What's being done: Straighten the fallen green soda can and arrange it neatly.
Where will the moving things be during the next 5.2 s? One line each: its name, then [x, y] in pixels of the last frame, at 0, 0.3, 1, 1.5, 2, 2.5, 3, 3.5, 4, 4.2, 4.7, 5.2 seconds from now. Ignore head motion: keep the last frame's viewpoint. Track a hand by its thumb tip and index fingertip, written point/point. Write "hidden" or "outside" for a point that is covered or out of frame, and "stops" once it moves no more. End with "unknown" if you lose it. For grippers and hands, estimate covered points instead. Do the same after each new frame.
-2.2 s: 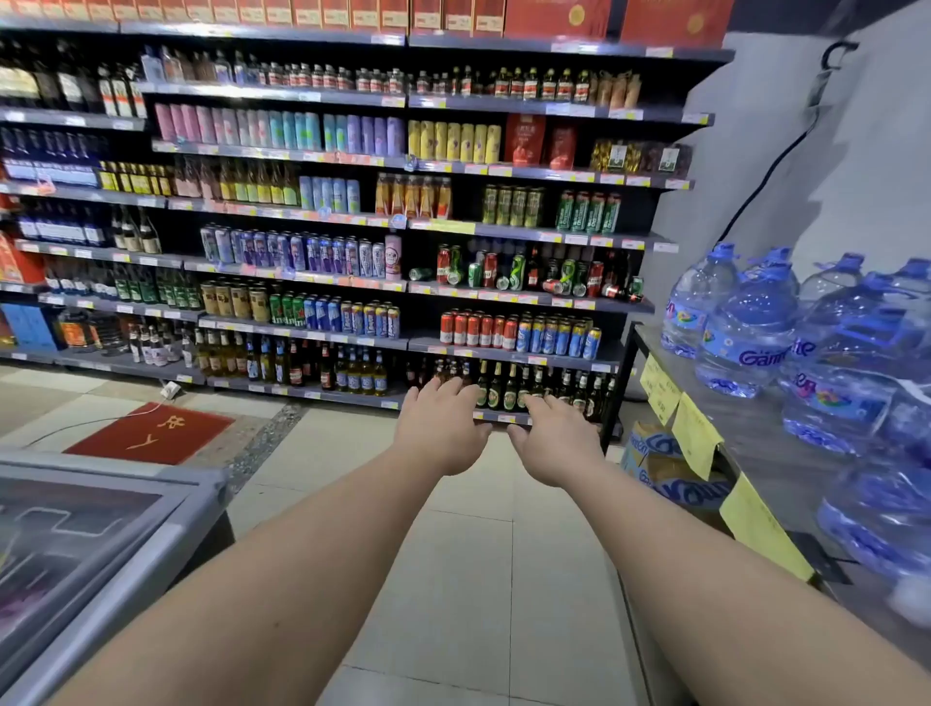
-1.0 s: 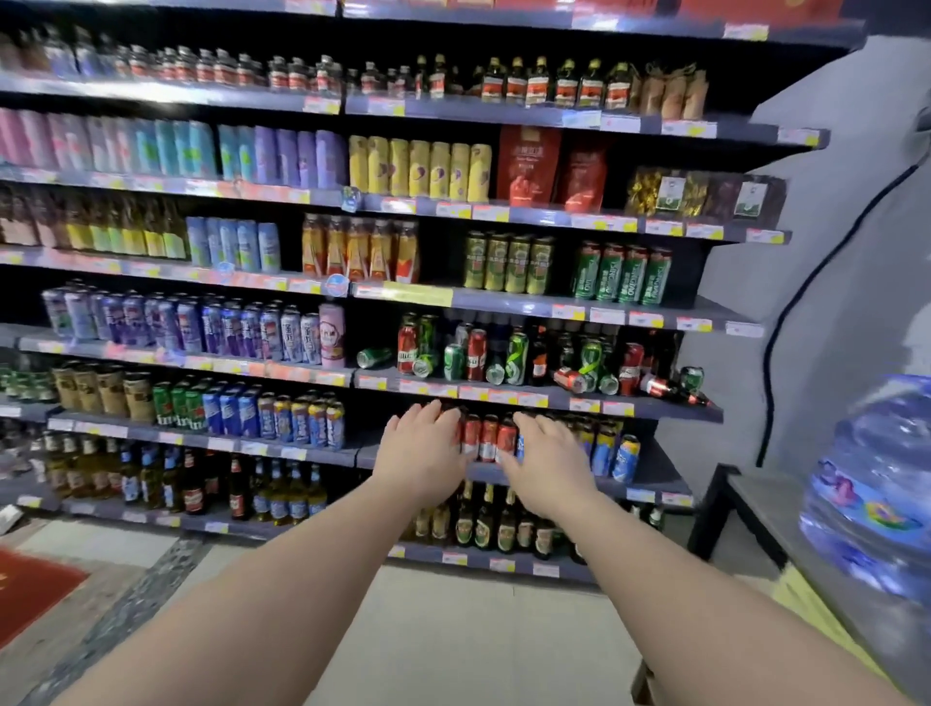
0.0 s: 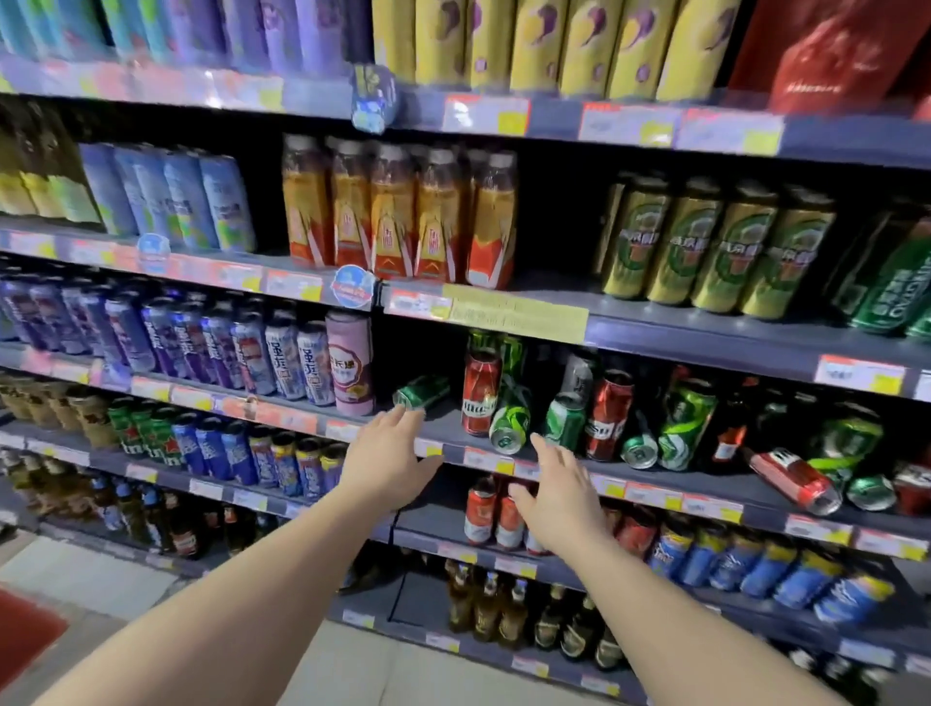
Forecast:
short green can: [422, 392] [422, 392] [422, 390] [433, 383] [446, 388] [448, 393] [448, 393] [448, 393] [448, 393] [448, 393] hidden hidden
tall green and white can: [511, 419] [511, 419] [510, 416] [515, 389] [520, 397] [516, 398] [516, 398] [516, 398] [516, 398] [516, 398] [516, 398] hidden
tall red can: [794, 479] [794, 479] [794, 479] [794, 479] [794, 479] [794, 479] [794, 479] [794, 479] [794, 479] [794, 479] [800, 477] [781, 442]
left hand: [442, 447]/[419, 399] [438, 417]/[418, 381] [423, 410]/[402, 392] [446, 387]/[429, 368] [458, 412]/[439, 394] [555, 441]/[535, 415] [637, 469]/[613, 432] [641, 467]/[621, 429] [650, 449]/[628, 421] [649, 450]/[626, 422] [781, 507]/[766, 461] [814, 476]/[792, 465]
right hand: [512, 477]/[535, 428] [494, 436]/[519, 400] [485, 429]/[522, 412] [493, 373]/[524, 384] [507, 392]/[542, 376] [598, 450]/[615, 444] [664, 469]/[667, 452] [655, 469]/[660, 447] [659, 445]/[670, 417] [656, 447]/[666, 418] [791, 498]/[824, 477] [866, 474]/[882, 468]

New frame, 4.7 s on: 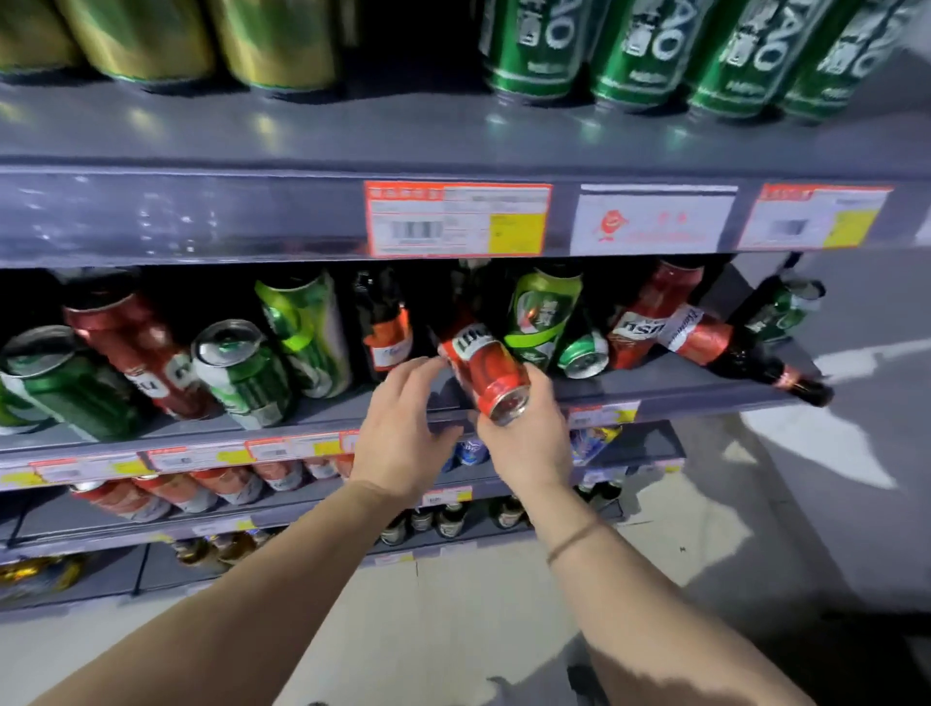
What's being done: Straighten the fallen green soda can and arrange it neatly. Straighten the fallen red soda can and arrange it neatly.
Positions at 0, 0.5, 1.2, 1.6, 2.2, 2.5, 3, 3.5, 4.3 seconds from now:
tall red can: [486, 371] [455, 329] [469, 318] [478, 320] [485, 322] stops
short green can: [583, 351] [584, 354] [594, 347] [598, 335] [609, 337] [609, 337] [602, 337] stops
brown glass bottle with red label: [732, 351] [732, 351] [732, 351] [732, 351] [732, 351] [719, 347] [750, 304] [679, 303] [690, 304]
left hand: [456, 427]/[440, 360] [498, 370]/[470, 360] [506, 364]/[454, 342] [539, 392]/[491, 363] [651, 391]/[617, 371] [639, 378]/[606, 368] [616, 356]/[553, 323] [610, 361]/[555, 330] [638, 357]/[568, 337]
right hand: [469, 410]/[519, 361] [549, 363]/[580, 338] [578, 349]/[622, 330] [589, 326]/[624, 309] [794, 374]/[785, 397] [795, 374]/[808, 387] [825, 286]/[829, 278] [729, 261]/[722, 251] [702, 350]/[736, 332]

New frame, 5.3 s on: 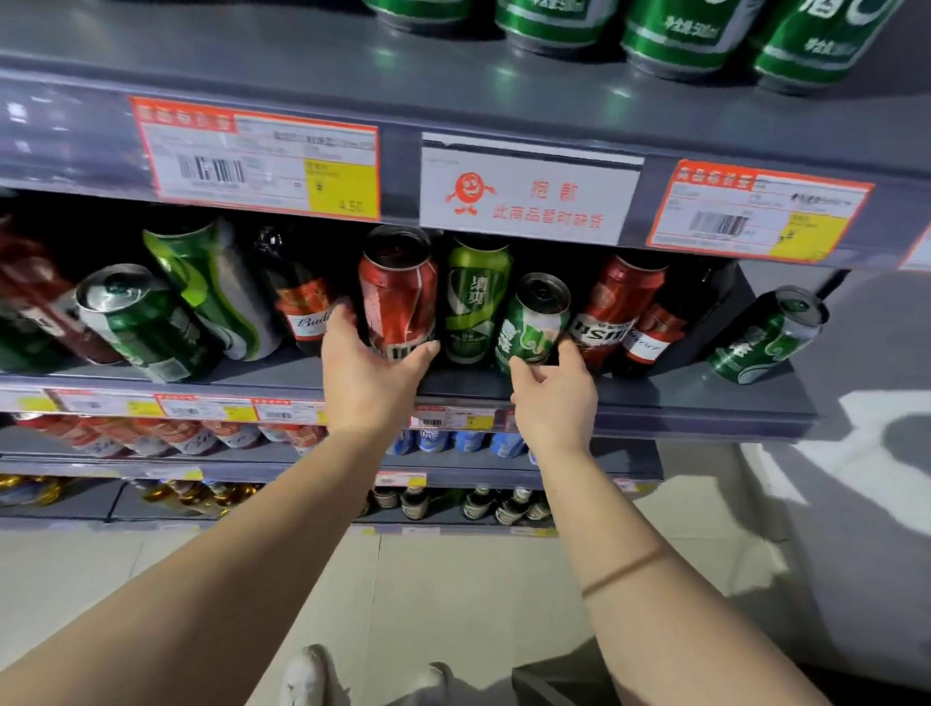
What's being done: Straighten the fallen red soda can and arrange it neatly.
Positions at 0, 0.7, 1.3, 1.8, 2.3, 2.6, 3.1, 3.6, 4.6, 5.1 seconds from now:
short green can: [145, 323] [145, 323] [145, 323] [145, 323] hidden hidden hidden [164, 304] [355, 335] [499, 363]
tall red can: [399, 293] [396, 291] [280, 355] outside outside outside outside outside [110, 282] [99, 286]
tall red can: [615, 309] [606, 311] [506, 386] outside outside outside [4, 277] [7, 288] stops
tall red can: [51, 298] [51, 298] [51, 298] [51, 298] [51, 298] [24, 222] [58, 203] [47, 201] stops
left hand: [437, 339]/[369, 304] [438, 335]/[387, 312] [353, 402]/[293, 339] outside outside outside outside outside [181, 329]/[130, 322] [277, 345]/[225, 330]
right hand: [519, 354]/[566, 332] [577, 285]/[656, 282] [454, 402]/[546, 337] outside outside outside/[23, 236] outside/[56, 228] [91, 313]/[190, 298] [304, 338]/[394, 299] [451, 356]/[530, 337]

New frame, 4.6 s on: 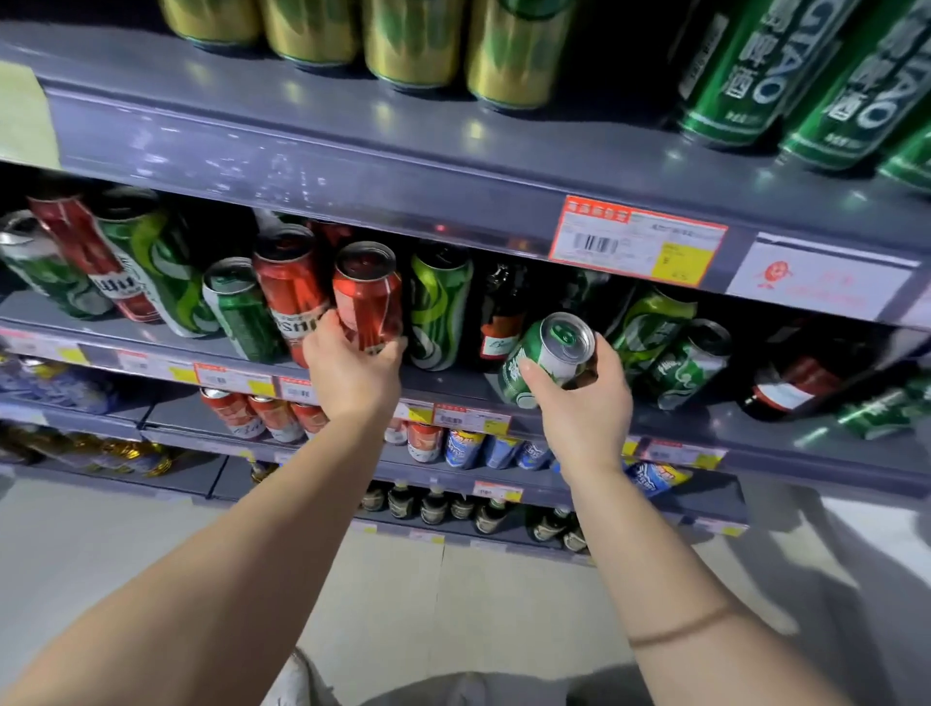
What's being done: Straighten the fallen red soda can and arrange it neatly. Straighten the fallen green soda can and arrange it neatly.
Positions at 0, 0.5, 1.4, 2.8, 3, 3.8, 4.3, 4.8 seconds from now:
short green can: [545, 358] [665, 395] [638, 367] [624, 343] stops
tall green and white can: [649, 330] [649, 330] [566, 333] [421, 357] [367, 352] [108, 368] outside outside
tall green and white can: [438, 306] [438, 306] [438, 306] [438, 306] [435, 289] [414, 377] outside [20, 317]
left hand: [402, 339]/[367, 329] [494, 360]/[449, 344] [589, 360]/[552, 322] [458, 386]/[411, 323] [406, 381]/[369, 330] [187, 378]/[132, 342] outside outside
right hand: [523, 358]/[585, 332] [637, 385]/[699, 376] [620, 363]/[668, 350] [496, 343]/[515, 317] [425, 315]/[448, 243] [362, 381]/[420, 312] outside outside

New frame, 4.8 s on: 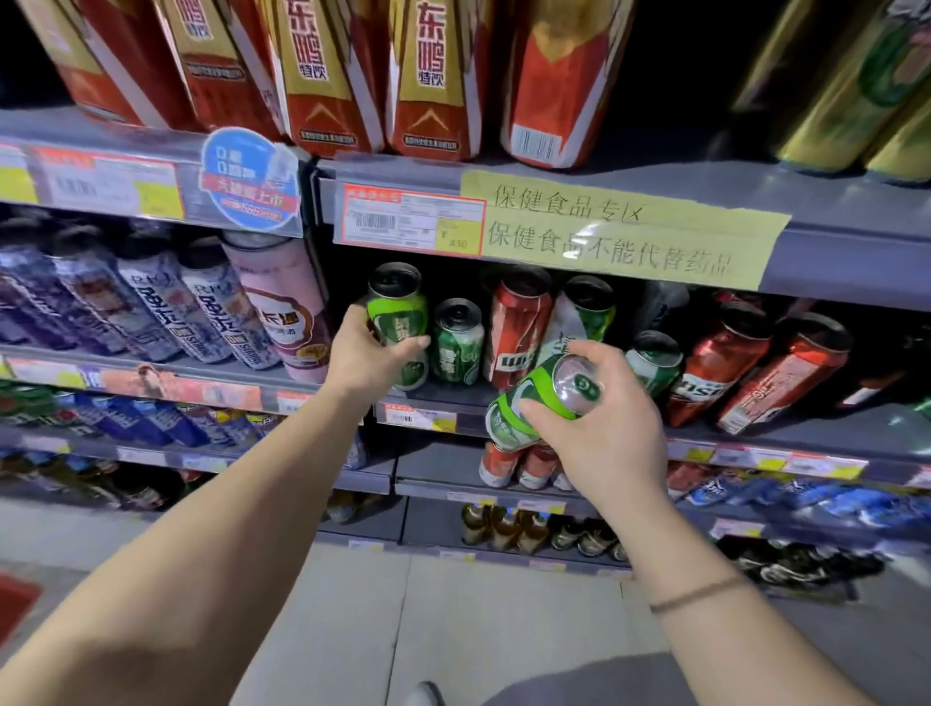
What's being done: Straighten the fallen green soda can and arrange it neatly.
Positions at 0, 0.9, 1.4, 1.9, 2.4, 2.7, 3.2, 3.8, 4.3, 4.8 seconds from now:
short green can: [458, 342] [458, 342] [413, 339] [360, 373] [413, 376] [425, 377] [483, 395] [742, 443] [759, 433] [899, 447]
tall green and white can: [399, 322] [459, 290] stops
tall green and white can: [543, 402] [534, 377] [499, 370] [434, 331] stops
tall red can: [518, 328] [518, 328] [518, 328] [518, 328] [518, 328] [503, 323] [574, 374] outside [841, 366] [846, 364]
left hand: [426, 337]/[386, 328] [410, 366]/[419, 321] [441, 371]/[411, 342] [393, 405]/[368, 378] [442, 413]/[418, 379] [453, 411]/[430, 377] [509, 438]/[484, 400] [762, 481]/[734, 450] [792, 477]/[741, 438] [895, 496]/[881, 449]
right hand: [517, 397]/[564, 342] [506, 374]/[552, 321] [464, 362]/[511, 308] [406, 321]/[440, 279] [508, 309]/[540, 284] [482, 325]/[526, 314] [545, 395]/[600, 337] [918, 416]/outside [830, 363]/[868, 330] [897, 493]/[874, 439]

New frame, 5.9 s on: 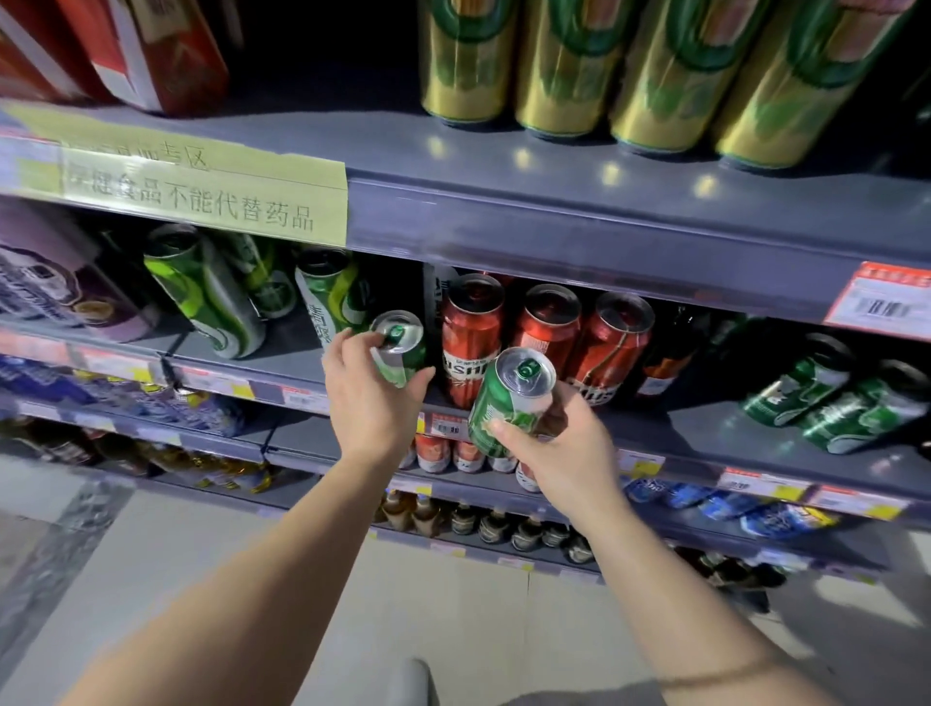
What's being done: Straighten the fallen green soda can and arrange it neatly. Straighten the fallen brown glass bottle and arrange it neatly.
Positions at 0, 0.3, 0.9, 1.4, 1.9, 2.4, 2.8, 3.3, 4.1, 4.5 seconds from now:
short green can: [511, 400] [523, 401] [826, 449] [930, 441] [884, 395] stops
short green can: [397, 348] [389, 362] [710, 427] [763, 379] [781, 373] stops
brown glass bottle with red label: [671, 355] [671, 355] [671, 355] [671, 355] [671, 355] [671, 355] [667, 341] [907, 483] outside outside
left hand: [427, 367]/[379, 338] [428, 375]/[362, 341] [742, 462]/[691, 378] [804, 398]/[743, 345] [805, 397]/[754, 345] [730, 414]/[683, 376] [623, 399]/[609, 386] [743, 492]/[730, 426] outside/[914, 407] outside/[912, 394]
right hand: [489, 424]/[523, 384] [500, 426]/[531, 386] [787, 473]/[814, 443] [892, 449]/[917, 444] [851, 400]/[875, 410] [763, 387]/[785, 367] [633, 356]/[682, 315] [818, 491]/[906, 475] outside outside

